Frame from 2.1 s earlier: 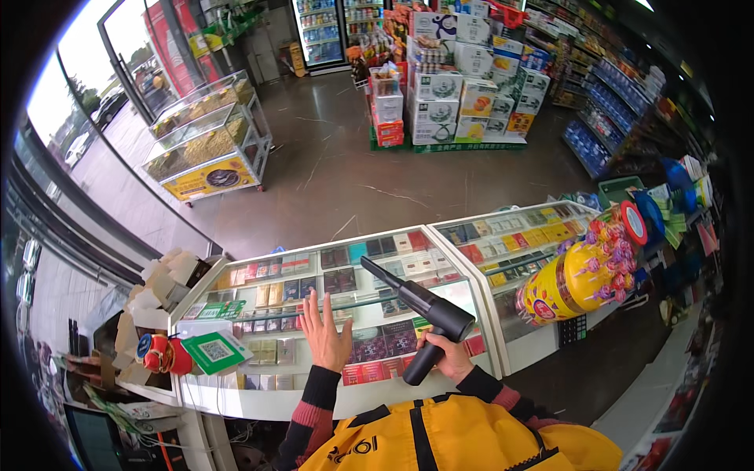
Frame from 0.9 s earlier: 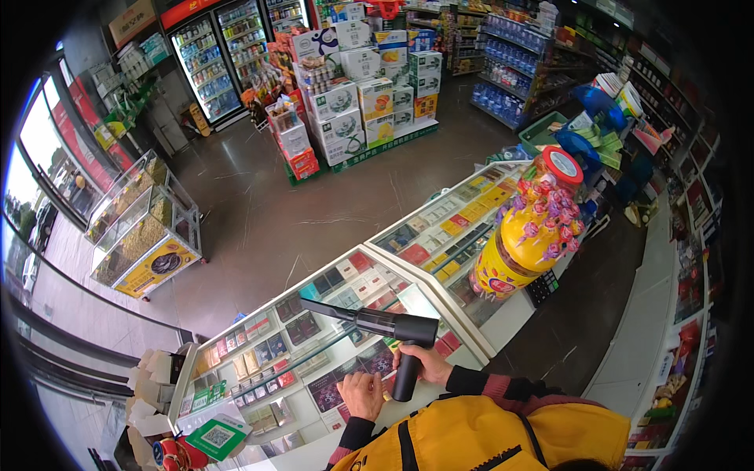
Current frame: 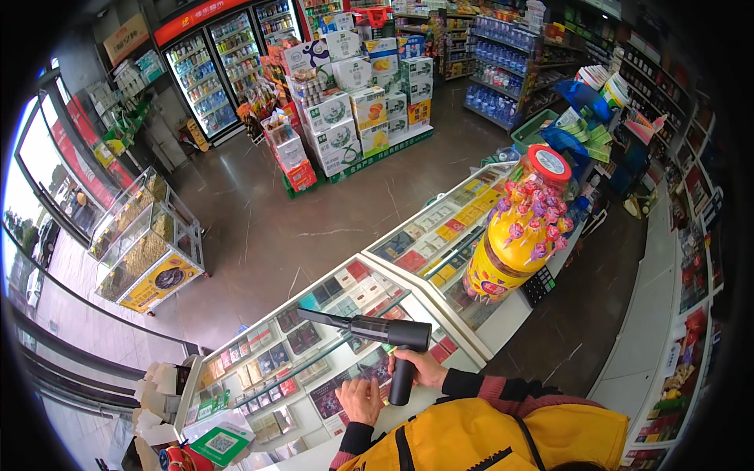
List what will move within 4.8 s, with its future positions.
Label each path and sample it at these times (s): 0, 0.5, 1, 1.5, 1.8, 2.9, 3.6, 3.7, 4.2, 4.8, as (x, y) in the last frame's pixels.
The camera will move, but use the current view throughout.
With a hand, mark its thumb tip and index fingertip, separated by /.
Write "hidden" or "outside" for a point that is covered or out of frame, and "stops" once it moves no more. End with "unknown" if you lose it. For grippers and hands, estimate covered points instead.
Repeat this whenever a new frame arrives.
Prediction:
black handheld vacuum cleaner: (386, 331) (388, 330) (386, 331) (388, 330) (389, 330) (387, 329) (416, 331) (422, 333) (501, 371) (605, 363)
left hand: (375, 382)/(370, 392) (376, 381)/(370, 391) (375, 381)/(371, 391) (375, 381)/(370, 391) (376, 381)/(370, 390) (375, 380)/(370, 389) (388, 396)/(383, 397) (392, 398)/(388, 398) (438, 412)/(436, 408) (560, 393)/(561, 390)
right hand: (398, 351)/(393, 358) (398, 351)/(394, 356) (397, 351)/(391, 357) (398, 352)/(393, 355) (398, 351)/(394, 356) (397, 351)/(393, 357) (425, 360)/(424, 354) (432, 363)/(432, 357) (505, 400)/(502, 393) (602, 387)/(599, 383)

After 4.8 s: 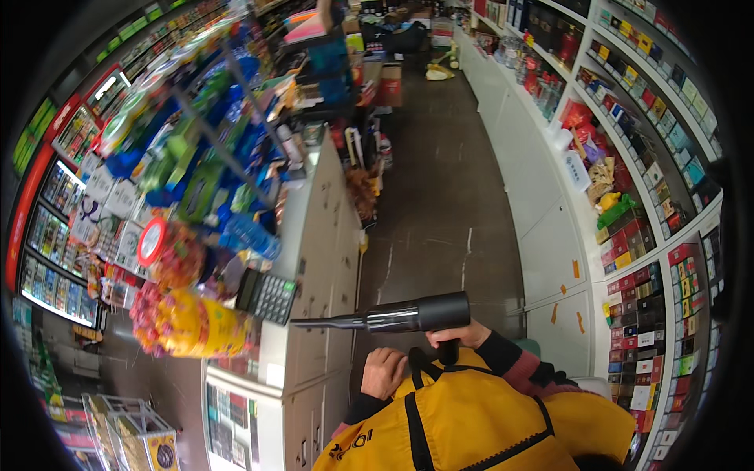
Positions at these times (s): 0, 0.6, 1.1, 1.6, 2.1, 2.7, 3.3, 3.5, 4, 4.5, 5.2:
black handheld vacuum cleaner: (415, 314) (507, 207) (514, 156) (494, 115) (460, 106) (459, 94) (466, 91) (473, 86) (457, 66) (411, 45) (362, 52)
left hand: (401, 364)/(400, 361) (473, 238)/(471, 237) (467, 174)/(464, 175) (448, 134)/(445, 137) (420, 116)/(418, 119) (424, 94)/(423, 97) (423, 67)/(422, 69) (413, 54)/(412, 55) (403, 51)/(402, 53) (390, 45)/(389, 47) (337, 51)/(331, 53)
right hand: (431, 343)/(427, 338) (510, 225)/(509, 223) (515, 164)/(514, 168) (498, 119)/(499, 122) (463, 110)/(465, 112) (460, 97)/(463, 99) (465, 92)/(469, 95) (468, 86)/(475, 90) (454, 68)/(461, 70) (412, 47)/(414, 47) (364, 52)/(367, 52)

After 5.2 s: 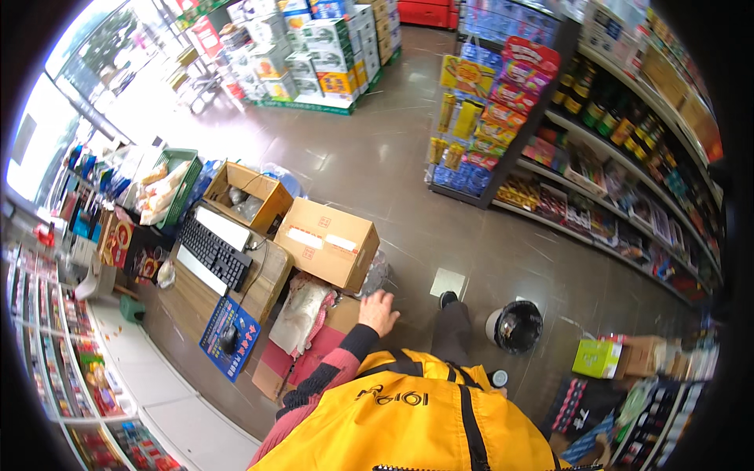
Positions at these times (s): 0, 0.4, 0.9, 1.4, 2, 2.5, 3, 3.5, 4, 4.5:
black handheld vacuum cleaner: (497, 378) (510, 263) (436, 168) (364, 102) (266, 81) (249, 72) (236, 76) (237, 73) (227, 80) (236, 79)
white and orange drink carton: (270, 65) (270, 65) (270, 65) (270, 65) (270, 65) (270, 65) (270, 65) (269, 66) (268, 63) (286, 85)
left hand: (395, 313)/(389, 295) (372, 261)/(343, 258) (367, 226)/(356, 241) (346, 124)/(340, 127) (280, 87)/(270, 90) (254, 77)/(252, 78) (242, 74)/(238, 77) (240, 70)/(236, 73) (226, 80)/(224, 83) (234, 79)/(232, 81)
right hand: (484, 383)/(493, 388) (507, 275)/(512, 276) (435, 175)/(441, 176) (364, 109)/(368, 109) (265, 84)/(266, 86) (249, 70)/(251, 73) (265, 55)/(267, 55) (266, 62)/(268, 61) (264, 58)/(269, 59) (280, 81)/(285, 83)

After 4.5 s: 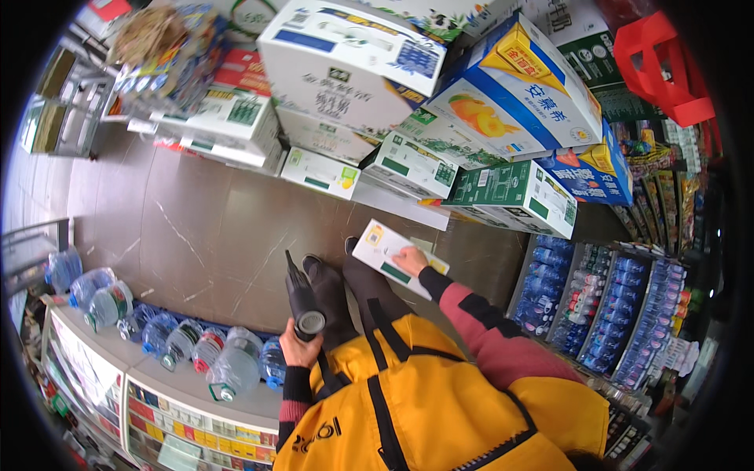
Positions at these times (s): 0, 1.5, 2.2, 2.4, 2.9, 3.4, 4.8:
black handheld vacuum cleaner: (304, 306) (329, 334) (323, 336) (319, 330) (331, 320) (334, 319) (286, 336)
white and orange drink carton: (398, 259) (389, 241) (399, 279) (404, 297) (399, 321) (403, 312) (409, 318)
white and lime-green drink carton: (320, 173) (320, 173) (320, 173) (320, 173) (320, 173) (320, 173) (354, 278)
left hand: (318, 331)/(304, 324) (337, 360)/(324, 350) (322, 360)/(312, 344) (317, 354)/(309, 338) (331, 343)/(322, 329) (332, 345)/(323, 332) (276, 360)/(271, 342)
right hand: (392, 258)/(401, 261) (396, 257)/(400, 250) (401, 294)/(406, 295) (407, 313)/(411, 318) (397, 337)/(397, 340) (403, 292)/(405, 292) (346, 279)/(353, 285)

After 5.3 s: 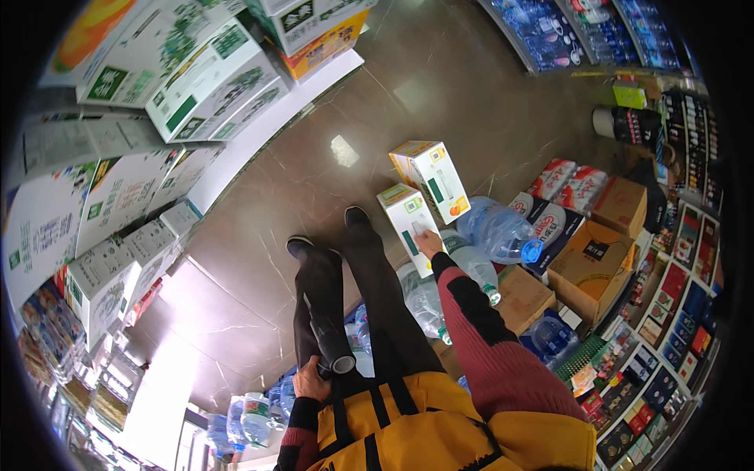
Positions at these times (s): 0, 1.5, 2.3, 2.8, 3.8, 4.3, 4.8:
black handheld vacuum cleaner: (332, 344) (346, 329) (282, 337) (253, 341) (250, 348) (237, 340) (242, 339)
white and lime-green drink carton: (411, 226) (414, 213) (403, 253) hidden hidden hidden hidden
white milk carton with blue-marked top: (47, 224) (47, 224) (47, 224) (47, 224) (28, 228) hidden (166, 65)
left hand: (328, 373)/(319, 361) (350, 365)/(337, 350) (297, 365)/(275, 351) (276, 369)/(253, 355) (279, 354)/(267, 362) (269, 354)/(251, 357) (270, 353)/(255, 356)
right hand: (413, 236)/(419, 241) (423, 236)/(428, 229) (376, 228)/(386, 231) (261, 178)/(269, 185) unknown

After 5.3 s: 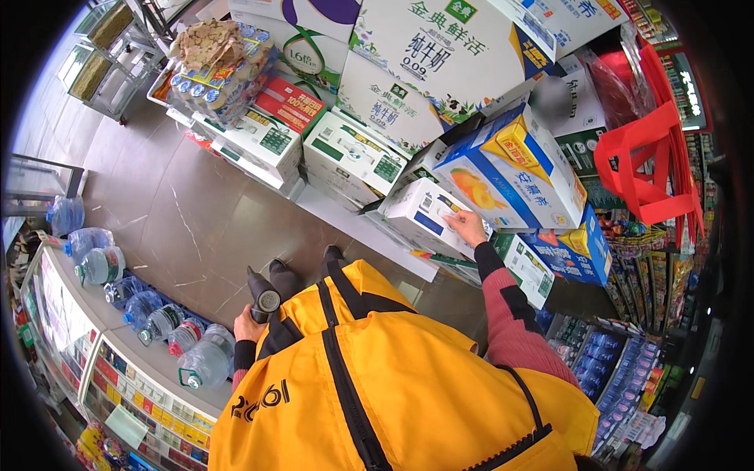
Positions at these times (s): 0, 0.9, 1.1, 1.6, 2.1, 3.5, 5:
black handheld vacuum cleaner: (263, 294) (248, 340) (246, 342) (238, 313) (256, 286) (232, 302) (213, 304)
white milk carton with blue-marked top: (434, 219) (394, 208) stops
white milk carton with green-marked top: (353, 158) (353, 159) (342, 171) (355, 223) (471, 228) (504, 204) (504, 204)
white milk carton with green-marked top: (336, 194) (336, 194) (336, 194) (336, 194) (336, 194) (336, 194) (321, 255)
left hand: (265, 319)/(252, 306) (262, 359)/(244, 353) (260, 362)/(243, 357) (244, 338)/(228, 324) (256, 312)/(244, 295) (231, 327)/(221, 311) (205, 329)/(200, 314)
right hand: (446, 219)/(454, 224) (354, 157)/(365, 156) (345, 166)/(356, 169) (371, 213)/(388, 222) (527, 219)/(536, 238) (381, 217)/(383, 212) (320, 261)/(325, 264)

